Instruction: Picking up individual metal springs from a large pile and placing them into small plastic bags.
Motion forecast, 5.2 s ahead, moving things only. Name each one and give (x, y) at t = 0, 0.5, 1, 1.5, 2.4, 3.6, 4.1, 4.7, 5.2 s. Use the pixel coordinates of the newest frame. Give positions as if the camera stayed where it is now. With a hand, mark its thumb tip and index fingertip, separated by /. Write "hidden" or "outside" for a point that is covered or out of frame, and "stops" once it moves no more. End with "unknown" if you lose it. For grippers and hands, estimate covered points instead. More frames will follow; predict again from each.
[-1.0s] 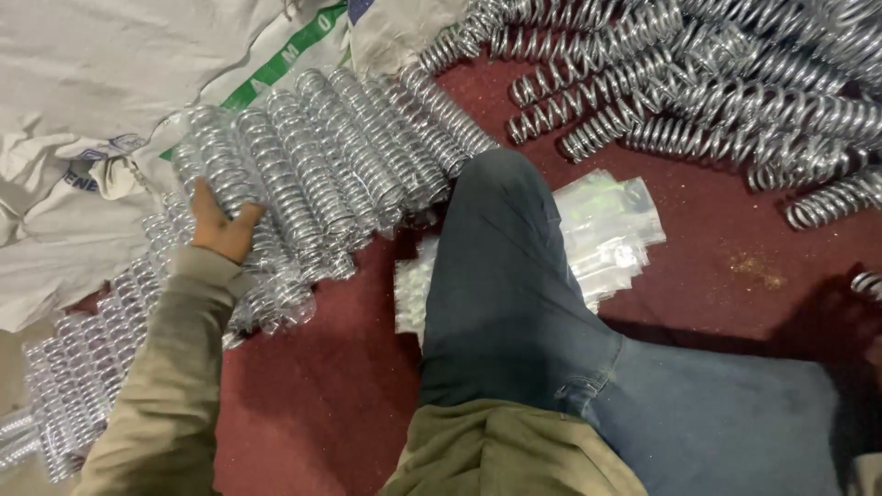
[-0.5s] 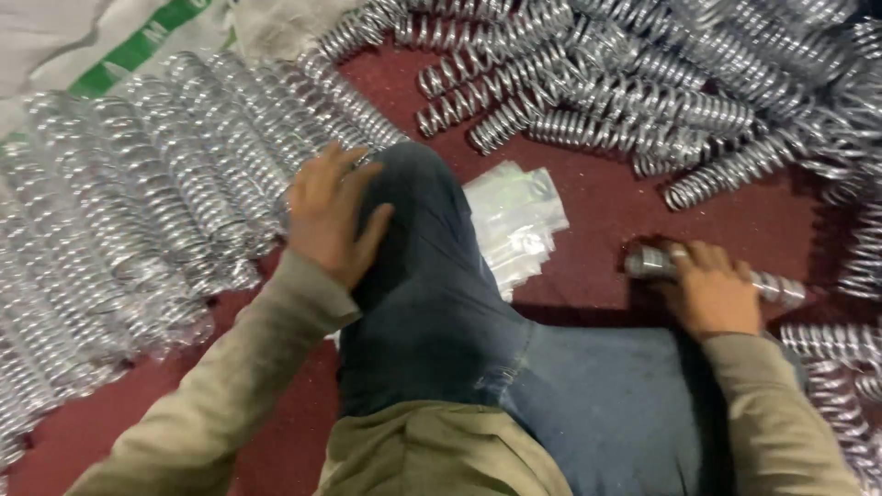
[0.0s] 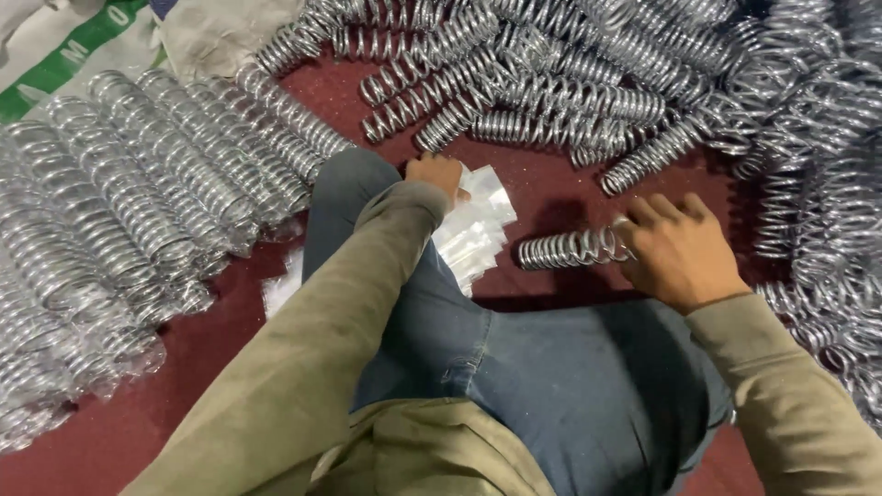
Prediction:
metal coil spring: (593, 247) (562, 245) (575, 249) (569, 239) (569, 239) (557, 248) (588, 207) (582, 303) (572, 296)
clear plastic bag: hidden hidden hidden (515, 275) (539, 352) (559, 242) (594, 200) (583, 303) (570, 296)
left hand: (471, 197)/(447, 182) (458, 213)/(448, 199) (438, 179)/(449, 139) (515, 254)/(516, 244) (544, 303)/(559, 338) (516, 250)/(521, 223) (566, 265)/(543, 225) (606, 305)/(605, 303) (544, 331)/(538, 275)
right hand: (619, 266)/(619, 237) (558, 268)/(572, 221) (543, 269)/(597, 189) (528, 272)/(540, 225) (593, 319)/(596, 324) (541, 268)/(556, 247) (518, 293)/(576, 248) (591, 306)/(596, 306) (598, 294)/(604, 306)

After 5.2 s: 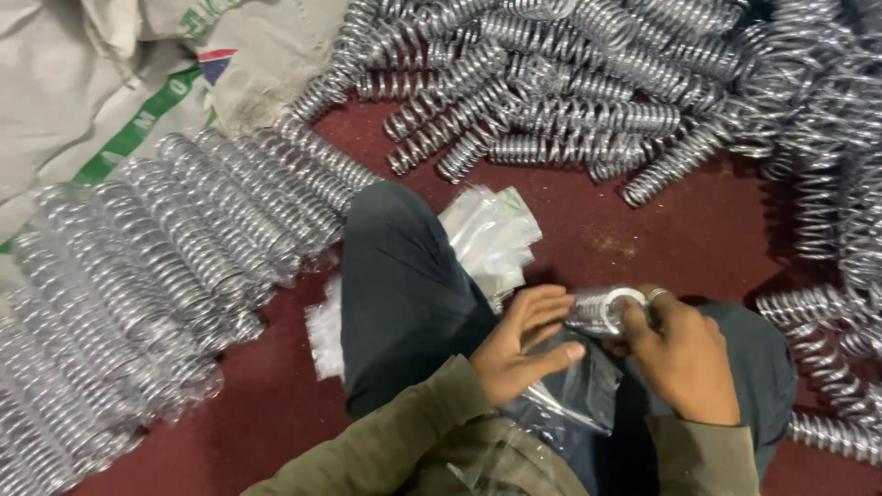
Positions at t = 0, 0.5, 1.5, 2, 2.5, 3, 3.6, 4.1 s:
metal coil spring: (602, 311) (251, 190) (147, 239) stops
clear plastic bag: (599, 311) (252, 190) (147, 239) stops
clear plastic bag: (558, 406) (558, 406) (576, 364) (483, 365) (555, 286) (531, 216) (664, 458) (634, 441)
metal coil spring: hidden hidden (638, 171) (626, 237) (646, 268) stops
left hand: (574, 348)/(565, 292) (304, 258)/(222, 197) (601, 355)/(569, 331) (482, 306)/(472, 264) (492, 323)/(573, 303) (533, 267)/(487, 181) (587, 320)/(608, 313) (657, 380)/(651, 396)
right hand: (628, 309)/(636, 321) (479, 378)/(489, 295) (614, 165)/(637, 171) (622, 235)/(651, 238) (658, 280)/(684, 247) (601, 354)/(605, 341) (728, 371)/(694, 373) (740, 369)/(710, 409)

